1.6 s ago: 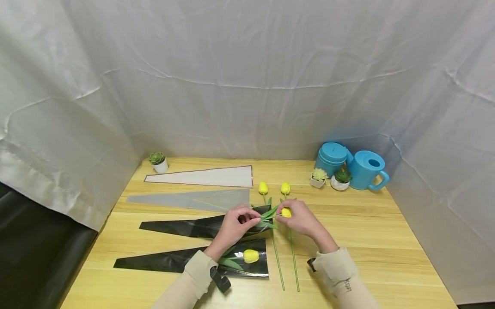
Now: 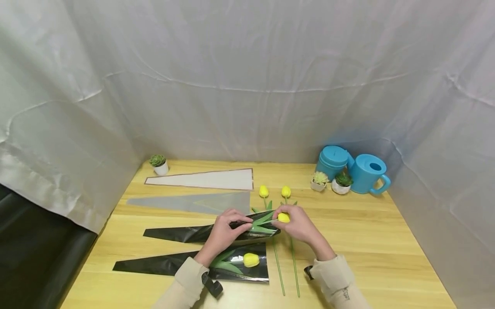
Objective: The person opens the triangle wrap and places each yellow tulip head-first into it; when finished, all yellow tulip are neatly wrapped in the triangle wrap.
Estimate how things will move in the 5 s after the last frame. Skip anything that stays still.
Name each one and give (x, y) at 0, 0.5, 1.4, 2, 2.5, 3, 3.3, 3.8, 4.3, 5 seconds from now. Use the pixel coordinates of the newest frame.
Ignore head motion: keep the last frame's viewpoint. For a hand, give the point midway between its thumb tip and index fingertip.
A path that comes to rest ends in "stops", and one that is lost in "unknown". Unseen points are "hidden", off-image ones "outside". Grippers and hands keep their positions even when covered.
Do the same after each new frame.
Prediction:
yellow tulip: (255, 226) (253, 222) (250, 224) (253, 222) (254, 222) (253, 224) (237, 231) (233, 231) (228, 230) (217, 232)
black triangular flower sleeve: (210, 233) (209, 233) (208, 232) (208, 232) (208, 231) (208, 230) (205, 231) (202, 232) (197, 233) (195, 232)
left hand: (254, 224) (253, 221) (252, 220) (253, 220) (254, 221) (253, 221) (250, 223) (248, 228) (244, 230) (242, 203)
right hand: (274, 221) (280, 210) (278, 214) (273, 217) (270, 218) (271, 219) (281, 216) (298, 222) (295, 232) (293, 233)

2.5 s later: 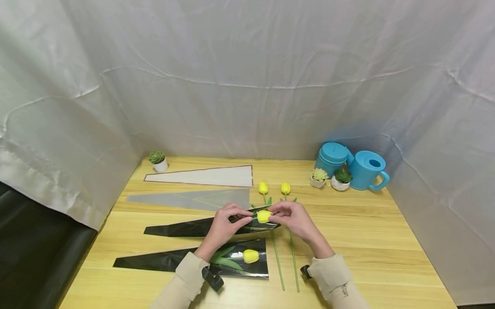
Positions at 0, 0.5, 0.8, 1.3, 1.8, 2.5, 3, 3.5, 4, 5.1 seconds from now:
yellow tulip: (254, 218) (252, 220) (237, 228) (233, 228) (227, 227) (216, 229) stops
black triangular flower sleeve: (208, 227) (208, 226) (204, 228) (201, 228) (197, 230) stops
yellow tulip: (291, 232) (291, 232) (291, 232) (291, 232) (291, 232) (291, 232) (292, 224) (291, 224) (292, 225) (300, 209)
left hand: (254, 217) (252, 217) (249, 220) (248, 224) (243, 226) (241, 200) (244, 203) (242, 202) (240, 199) (240, 198)
right hand: (269, 215) (270, 215) (281, 213) (297, 219) (295, 228) (292, 230) (292, 231) (292, 232) (292, 233) (300, 216)

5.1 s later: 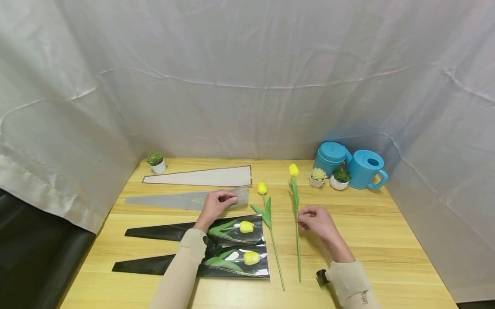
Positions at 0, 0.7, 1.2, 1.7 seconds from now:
yellow tulip: (297, 210) (303, 200) (301, 198) (308, 179)
right hand: (299, 216) (304, 206) (302, 203) (303, 187)

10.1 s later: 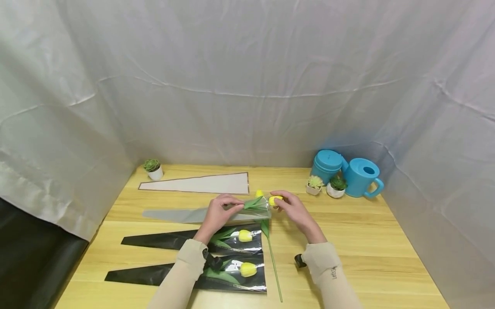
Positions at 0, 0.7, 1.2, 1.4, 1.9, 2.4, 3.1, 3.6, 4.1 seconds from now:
yellow tulip: (246, 206) (242, 208) (242, 210) (241, 209) (240, 210) (235, 212) (224, 214) (219, 215) (218, 211)
gray triangular flower sleeve: (207, 215) (206, 215) (206, 214) (206, 214) (206, 214) (201, 214) (190, 216) stops
left hand: (246, 205) (245, 204) (246, 204) (247, 204) (246, 204) (242, 203) (232, 205) (230, 206) (234, 184)
right hand: (274, 197) (273, 199) (267, 202) (265, 202) (263, 205) (260, 206) (271, 207) (279, 217) (276, 236)

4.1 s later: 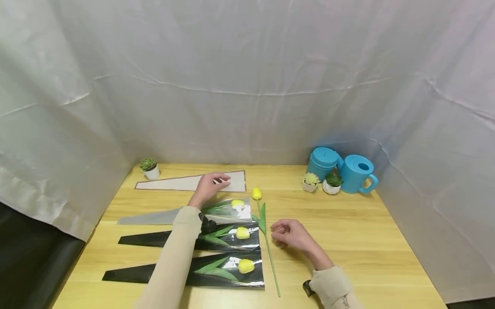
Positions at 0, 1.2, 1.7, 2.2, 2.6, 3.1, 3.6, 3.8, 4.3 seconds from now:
yellow tulip: (264, 231) (265, 231) (275, 229) stops
white red-edged triangular flower sleeve: (193, 183) (193, 189) (194, 190) stops
left hand: (231, 182) (235, 188) (239, 189) (241, 190) (242, 189) (240, 186) (238, 183) stops

